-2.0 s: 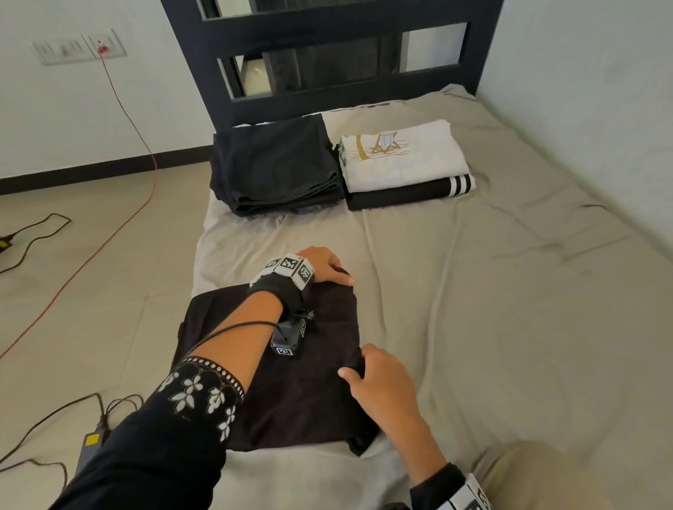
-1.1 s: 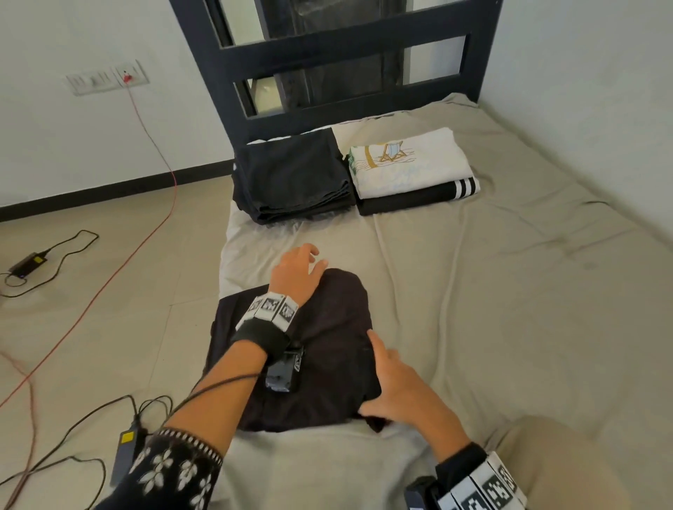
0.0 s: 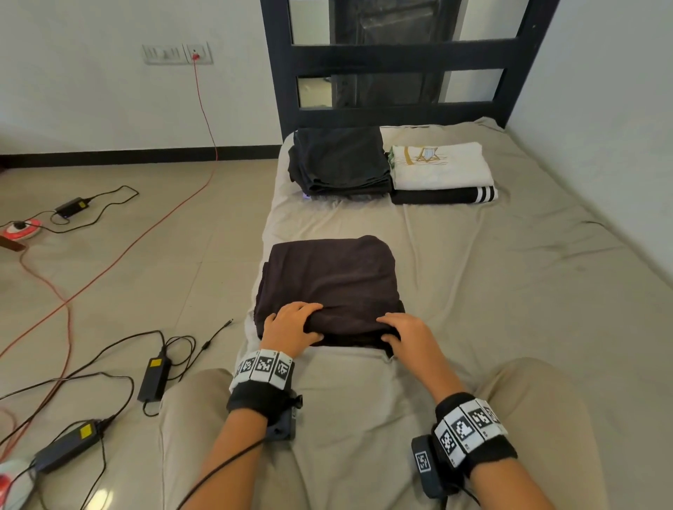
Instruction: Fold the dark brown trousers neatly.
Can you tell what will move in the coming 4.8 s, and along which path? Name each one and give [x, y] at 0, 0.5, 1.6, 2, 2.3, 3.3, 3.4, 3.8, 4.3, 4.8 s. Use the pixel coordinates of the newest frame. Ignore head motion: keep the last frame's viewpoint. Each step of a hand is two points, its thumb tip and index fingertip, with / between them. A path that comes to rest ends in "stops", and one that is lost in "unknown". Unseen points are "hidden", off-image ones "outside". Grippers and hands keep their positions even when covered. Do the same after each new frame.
left hand: [321, 331]/[319, 301] [286, 330]/[292, 324] [284, 327]/[287, 312] [306, 298]/[302, 278] [305, 333]/[305, 269] [301, 240]/[297, 244] [297, 242]/[295, 248] [305, 257]/[303, 250] [305, 270]/[286, 263] [302, 264]/[291, 274]
right hand: [385, 337]/[378, 318] [391, 348]/[381, 331] [393, 340]/[383, 324] [381, 321]/[387, 303] [388, 346]/[370, 278] [368, 235]/[367, 245] [368, 239]/[370, 250] [357, 262]/[364, 249] [356, 292]/[368, 253] [362, 264]/[367, 269]

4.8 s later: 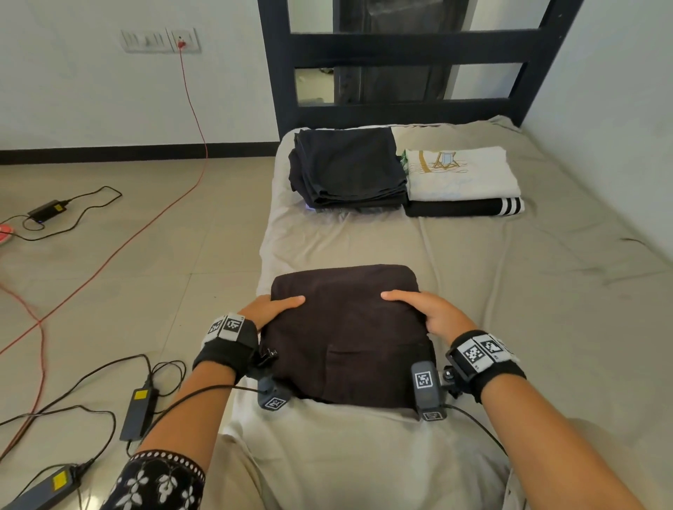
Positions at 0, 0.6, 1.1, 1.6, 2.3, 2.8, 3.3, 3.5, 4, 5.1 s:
dark brown trousers: [346, 334] [379, 258] [370, 326] [368, 326] [369, 328] [366, 327] [369, 329] [371, 330] [370, 329] [362, 337]
left hand: [311, 298]/[296, 306] [300, 283]/[314, 265] [308, 330]/[280, 333] [306, 373]/[289, 348] [327, 326]/[326, 305] [319, 334]/[308, 286] [326, 385]/[334, 318] [321, 312]/[296, 300] [333, 307]/[312, 311] [269, 324]/[275, 333]
right hand: [380, 297]/[384, 300] [447, 282]/[444, 265] [406, 354]/[407, 330] [423, 377]/[397, 339] [415, 353]/[393, 283] [417, 363]/[399, 290] [424, 395]/[417, 314] [411, 344]/[433, 306] [407, 301]/[421, 303] [460, 331]/[452, 341]

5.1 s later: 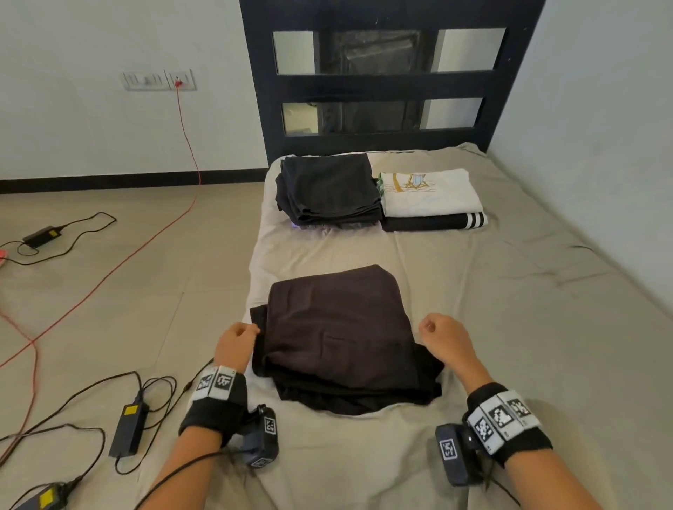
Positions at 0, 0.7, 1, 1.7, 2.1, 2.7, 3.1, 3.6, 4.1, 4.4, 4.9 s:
dark brown trousers: [341, 336] [339, 338] [339, 341] [337, 343] [333, 343] [339, 345] [341, 352] [340, 348] stops
left hand: [256, 327]/[261, 335] [293, 362]/[277, 344] [297, 370]/[287, 358] [286, 329]/[264, 318] [322, 391]/[306, 312] [313, 298]/[304, 276] [280, 300]/[277, 306] [275, 328]/[256, 332] [279, 394]/[272, 389] [274, 402]/[272, 396] [278, 335]/[264, 353]
right hand: [426, 326]/[421, 336] [392, 359]/[405, 350] [391, 385]/[410, 346] [366, 399]/[383, 326] [347, 398]/[331, 310] [364, 294]/[370, 270] [376, 278]/[376, 279] [386, 314]/[403, 309] [411, 397]/[405, 383] [423, 400]/[411, 391] [386, 338]/[404, 346]

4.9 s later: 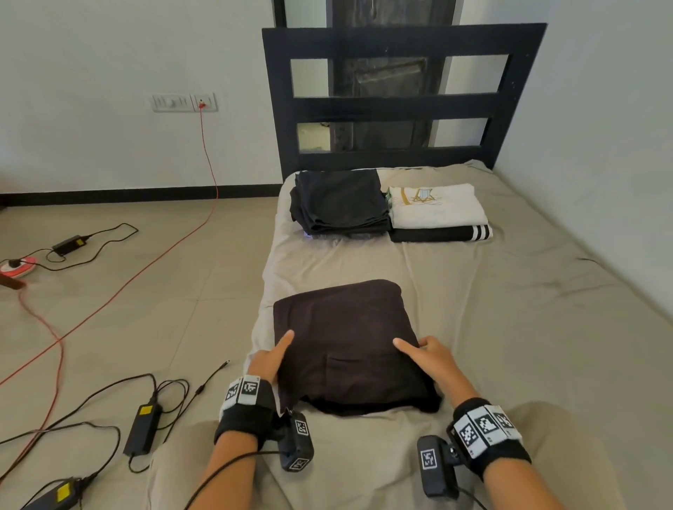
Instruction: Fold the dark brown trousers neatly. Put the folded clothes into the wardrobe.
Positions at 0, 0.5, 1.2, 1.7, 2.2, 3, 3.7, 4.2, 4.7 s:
dark brown trousers: [348, 346] [352, 346] [346, 169] [338, 192] stops
left hand: [290, 336]/[275, 356] [324, 352]/[321, 357] [315, 170]/[315, 171] [315, 188]/[285, 179] [319, 224]/[305, 190] [301, 243]/[295, 237] [245, 397]/[252, 375] outside outside
right hand: [393, 340]/[410, 350] [382, 335]/[386, 329] [377, 158]/[379, 151] [364, 190]/[379, 185] [350, 227]/[352, 190] [367, 214]/[374, 198] [359, 320]/[353, 309] [191, 292]/[192, 266] [95, 375]/[104, 358]

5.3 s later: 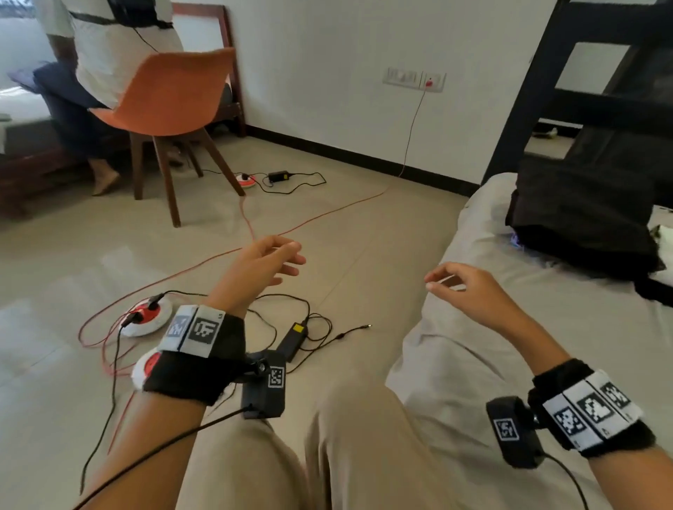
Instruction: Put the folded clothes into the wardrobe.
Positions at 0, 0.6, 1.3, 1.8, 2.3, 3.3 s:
left hand: [299, 241]/[303, 244] [271, 183]/[277, 187] outside unknown
right hand: [428, 285]/[426, 284] [356, 187]/[353, 187] outside outside unknown

